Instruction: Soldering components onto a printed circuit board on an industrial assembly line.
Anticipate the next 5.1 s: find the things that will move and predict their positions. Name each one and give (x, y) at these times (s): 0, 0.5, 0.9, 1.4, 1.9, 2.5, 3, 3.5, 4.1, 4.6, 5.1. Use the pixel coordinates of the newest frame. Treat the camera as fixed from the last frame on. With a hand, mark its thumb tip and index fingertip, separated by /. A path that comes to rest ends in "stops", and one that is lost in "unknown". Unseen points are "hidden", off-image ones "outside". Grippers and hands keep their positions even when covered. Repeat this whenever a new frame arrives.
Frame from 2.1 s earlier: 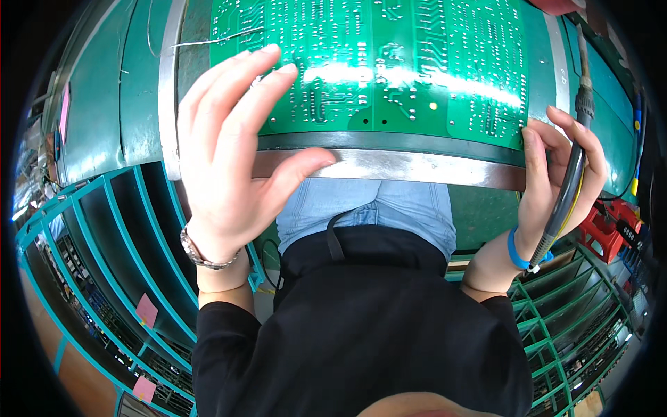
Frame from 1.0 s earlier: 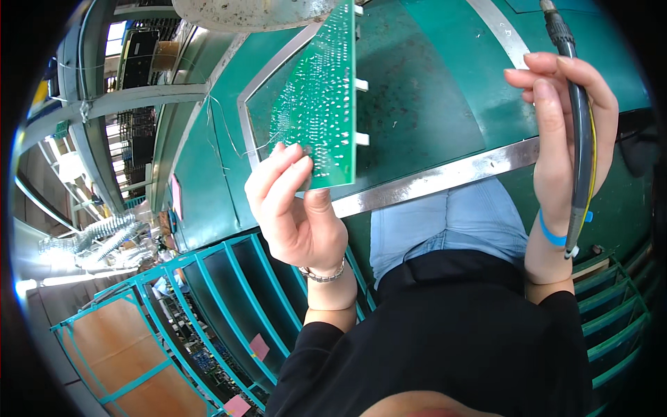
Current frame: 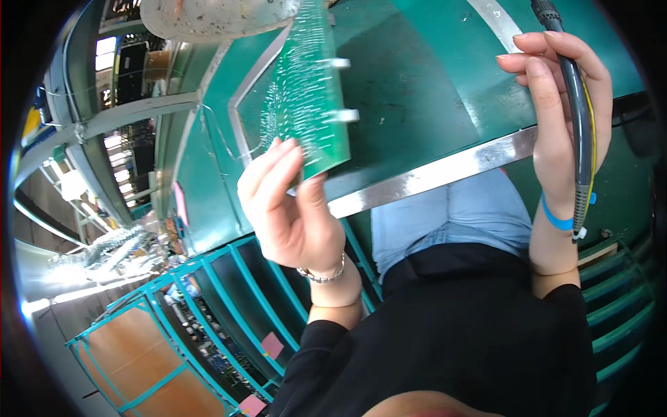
green printed circuit board: (304, 94) (351, 107) (364, 114) stops
soldering iron: (573, 89) (564, 68) (561, 56) (564, 41) (561, 44) (553, 43) (555, 38) (555, 31) (553, 29) stops
solder wire: (231, 154) (231, 154) (231, 154) (218, 193) (253, 156) (273, 117) (288, 95) (277, 94) (275, 99) (273, 99) (262, 97)
left hand: (326, 165)/(298, 152) (419, 155)/(414, 136) (424, 153)/(418, 130) (311, 149)/(304, 132) (257, 160)/(254, 150) (271, 132)/(268, 124) (273, 118)/(268, 106) (262, 118)/(256, 112) (262, 121)/(257, 114) (262, 121)/(256, 114) (251, 116)/(250, 112)
right hand: (541, 65)/(543, 30) (539, 65)/(548, 29) (540, 64)/(553, 32) (550, 60)/(553, 29) (549, 59)/(551, 27) (546, 71)/(555, 35) (556, 79)/(562, 38) (565, 78)/(564, 32) (565, 77)/(564, 32) (557, 74)/(561, 32) (561, 76)/(568, 36)

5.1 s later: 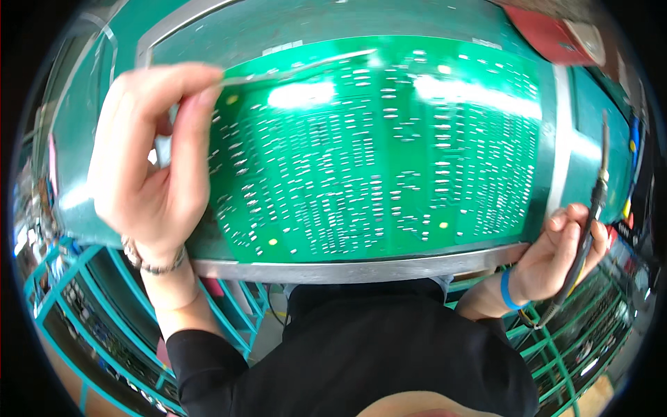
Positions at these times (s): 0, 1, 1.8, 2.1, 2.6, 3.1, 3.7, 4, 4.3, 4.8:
solder wire: (294, 71) (244, 44) (258, 59) (291, 71) (309, 78) (288, 57) (264, 66) (264, 67) (263, 73) (273, 85)
left hand: (202, 83)/(209, 76) (175, 59)/(165, 51) (191, 57)/(181, 47) (211, 70)/(213, 54) (231, 77)/(233, 58) (211, 61)/(204, 50) (203, 54)/(194, 41) (199, 62)/(190, 50) (202, 60)/(191, 50) (213, 67)/(208, 55)

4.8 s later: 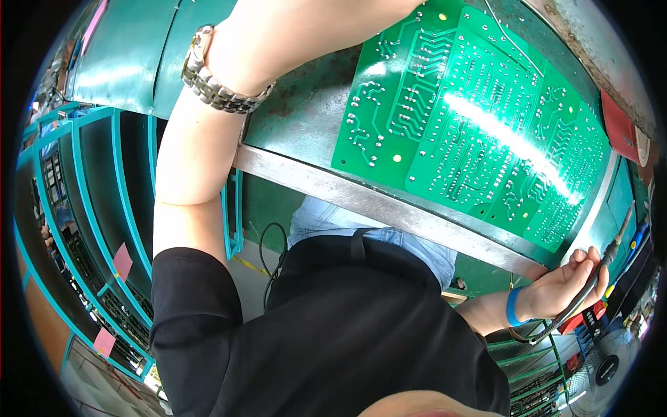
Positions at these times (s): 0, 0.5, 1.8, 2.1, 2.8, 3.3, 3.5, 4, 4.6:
solder wire: (509, 39) (514, 32) (509, 40) (534, 44) (540, 61) (536, 59) (535, 69) (526, 72) (520, 105)
left hand: outside outside outside outside (530, 8)/(531, 5) (518, 1)/outside (529, 16)/(528, 12) (515, 19)/(517, 16) (507, 44)/(518, 47)

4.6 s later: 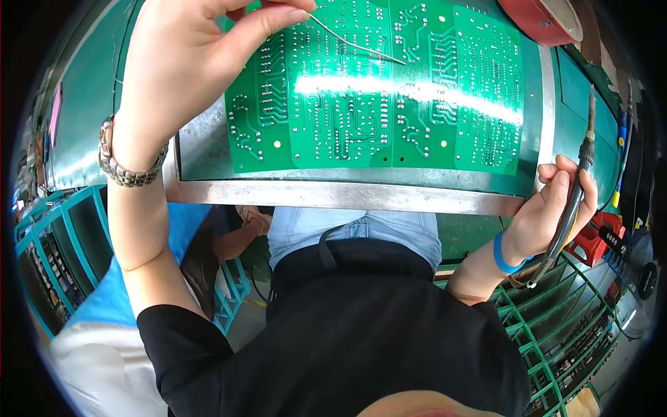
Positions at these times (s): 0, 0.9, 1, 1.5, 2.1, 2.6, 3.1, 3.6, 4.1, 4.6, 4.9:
solder wire: (350, 45) (345, 88) (346, 92) (349, 111) (356, 109) (367, 88) (366, 79) (295, 39) (308, 22) (271, 11) (266, 15)
left hand: (304, 7)/(309, 1) (311, 39)/(316, 30) (310, 43)/(315, 34) (318, 60)/(323, 50) (297, 66)/(309, 56) (297, 49)/(312, 38) (297, 39)/(310, 25) (242, 18)/(247, 2) (238, 18)/(240, 5) (199, 17)/(197, 6) (199, 22)/(198, 7)

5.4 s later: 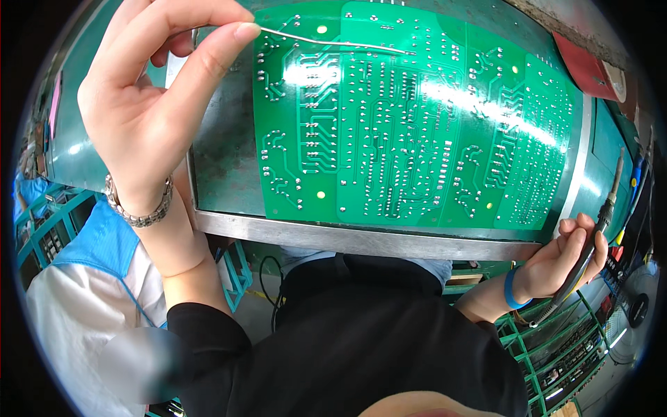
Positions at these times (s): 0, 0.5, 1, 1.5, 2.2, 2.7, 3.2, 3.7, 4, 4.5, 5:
solder wire: (329, 44) (342, 72) (355, 98) (364, 105) (374, 109) (372, 67) (356, 98) (363, 107) (367, 110) (381, 128) (378, 153)
left hand: (235, 34)/(233, 12) (248, 53)/(248, 32) (260, 66)/(266, 46) (272, 72)/(277, 51) (287, 71)/(291, 49) (284, 43)/(278, 30) (285, 69)/(292, 49) (285, 79)/(295, 61) (290, 78)/(304, 58) (298, 91)/(308, 64) (289, 110)/(302, 80)

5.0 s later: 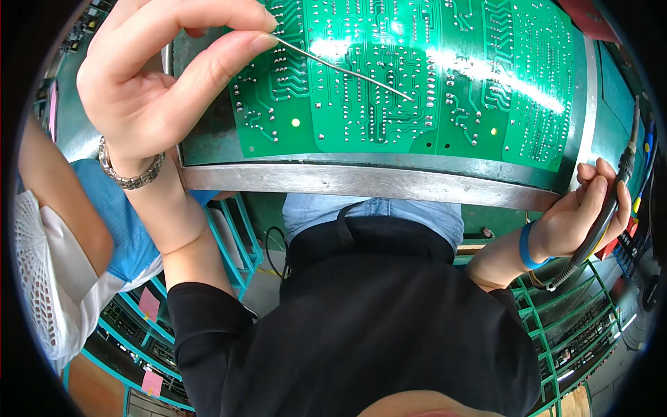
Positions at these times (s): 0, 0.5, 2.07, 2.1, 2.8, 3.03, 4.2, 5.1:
solder wire: (342, 70) (339, 85) (314, 110) (313, 110) (313, 90) (308, 105) (284, 96) (281, 68)
left hand: (248, 41)/(254, 11) (252, 58)/(257, 24) (245, 68)/(246, 36) (244, 68)/(245, 36) (239, 67)/(240, 35) (235, 68)/(234, 36) (223, 68)/(218, 36) (216, 55)/(210, 22)

